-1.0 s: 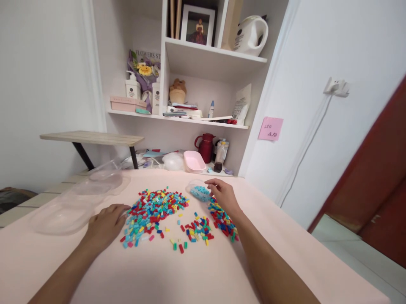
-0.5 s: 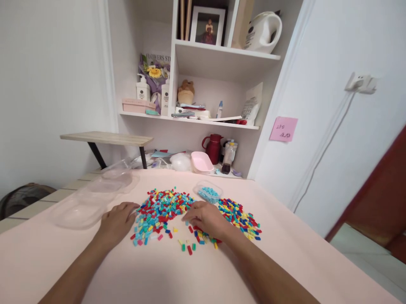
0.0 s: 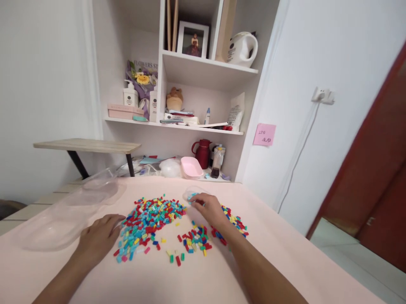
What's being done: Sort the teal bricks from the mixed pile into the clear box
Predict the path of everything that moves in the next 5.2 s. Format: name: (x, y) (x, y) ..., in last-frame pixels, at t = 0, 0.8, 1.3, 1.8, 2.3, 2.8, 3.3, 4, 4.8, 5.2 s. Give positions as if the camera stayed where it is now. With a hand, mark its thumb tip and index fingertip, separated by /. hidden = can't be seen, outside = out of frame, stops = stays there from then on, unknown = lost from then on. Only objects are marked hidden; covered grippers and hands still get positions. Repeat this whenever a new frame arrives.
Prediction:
small bunch of mixed-color bricks: (196, 240) (196, 240) (196, 240) (196, 240) (196, 240) hidden hidden hidden hidden (216, 241)
right hand: (194, 204)/(190, 204) (164, 238)/(157, 232) (158, 258)/(152, 245) (151, 268)/(147, 249) (140, 282)/(132, 261) (170, 239)/(157, 232) (171, 236)/(161, 242) (169, 243)/(162, 243) (185, 222)/(185, 222) (202, 215)/(196, 213)

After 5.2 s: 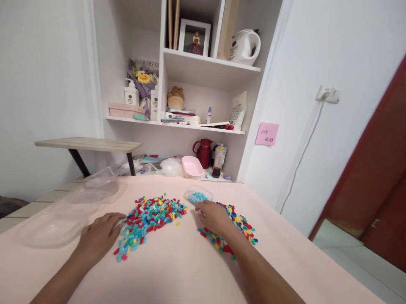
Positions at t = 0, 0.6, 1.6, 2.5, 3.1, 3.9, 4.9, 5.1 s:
light teal brick: hidden hidden hidden hidden hidden (183, 229) (195, 208) (207, 195)
right hand: (202, 215)/(197, 212) (181, 228)/(172, 227) (197, 214)/(188, 211) (188, 220)/(178, 220) (196, 226)/(190, 228) (186, 231)/(181, 231) (198, 211)/(195, 212) (208, 197)/(207, 199)

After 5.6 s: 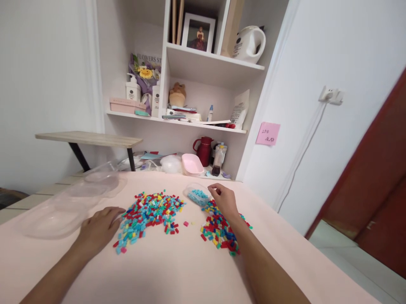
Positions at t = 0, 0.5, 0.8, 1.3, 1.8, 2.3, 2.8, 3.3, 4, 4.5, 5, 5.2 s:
light teal brick: hidden hidden (177, 219) (185, 207) (206, 184) hidden hidden hidden hidden hidden hidden hidden
right hand: (210, 189)/(208, 191) (180, 220)/(170, 220) (182, 221)/(172, 220) (190, 209)/(186, 210) (209, 188)/(205, 186) (179, 225)/(168, 230) (183, 228)/(173, 230) (185, 223)/(177, 226) (213, 189)/(209, 186) (175, 222)/(168, 218) (183, 217)/(174, 219) (176, 226)/(164, 219)

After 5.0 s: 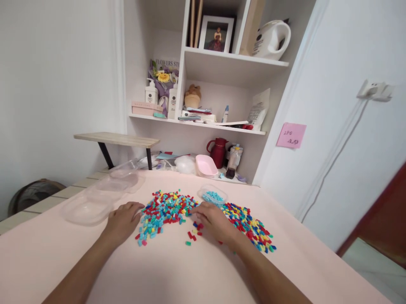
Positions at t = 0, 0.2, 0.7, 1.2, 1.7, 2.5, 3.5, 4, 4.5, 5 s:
light teal brick: hidden hidden hidden hidden (188, 223) (204, 200) hidden hidden hidden hidden
right hand: (198, 217)/(189, 218) (191, 225)/(179, 217) (199, 219)/(189, 215) (177, 240)/(186, 224) (210, 227)/(208, 229) (208, 203)/(206, 204) (196, 221)/(186, 213) (193, 218)/(189, 219) (224, 192)/(223, 186) (160, 262)/(146, 235)

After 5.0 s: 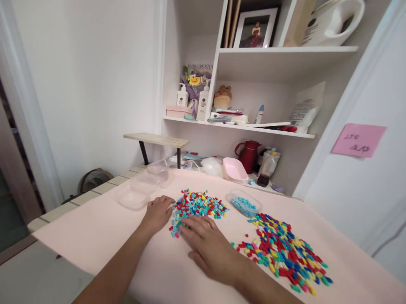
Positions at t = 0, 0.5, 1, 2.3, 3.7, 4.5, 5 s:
right hand: (192, 255)/(180, 227) (176, 254)/(169, 237) (213, 227)/(205, 224) (223, 234)/(210, 233) (241, 204)/(233, 200) (217, 223)/(218, 226) (246, 195)/(243, 202)

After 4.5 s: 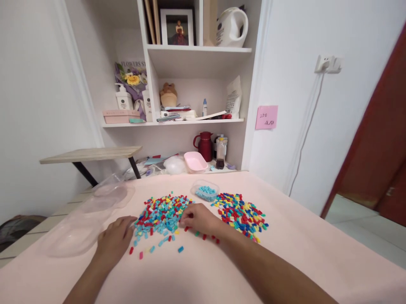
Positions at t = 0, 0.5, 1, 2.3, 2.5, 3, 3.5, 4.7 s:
yellow brick: hidden hidden hidden (173, 240) (185, 234) hidden hidden hidden
right hand: (182, 224)/(184, 227) (202, 187)/(202, 194) (202, 189)/(199, 193) (184, 232)/(176, 237) (185, 231)/(180, 236) (196, 226)/(189, 228) (188, 225)/(178, 228) (185, 238)/(176, 236)

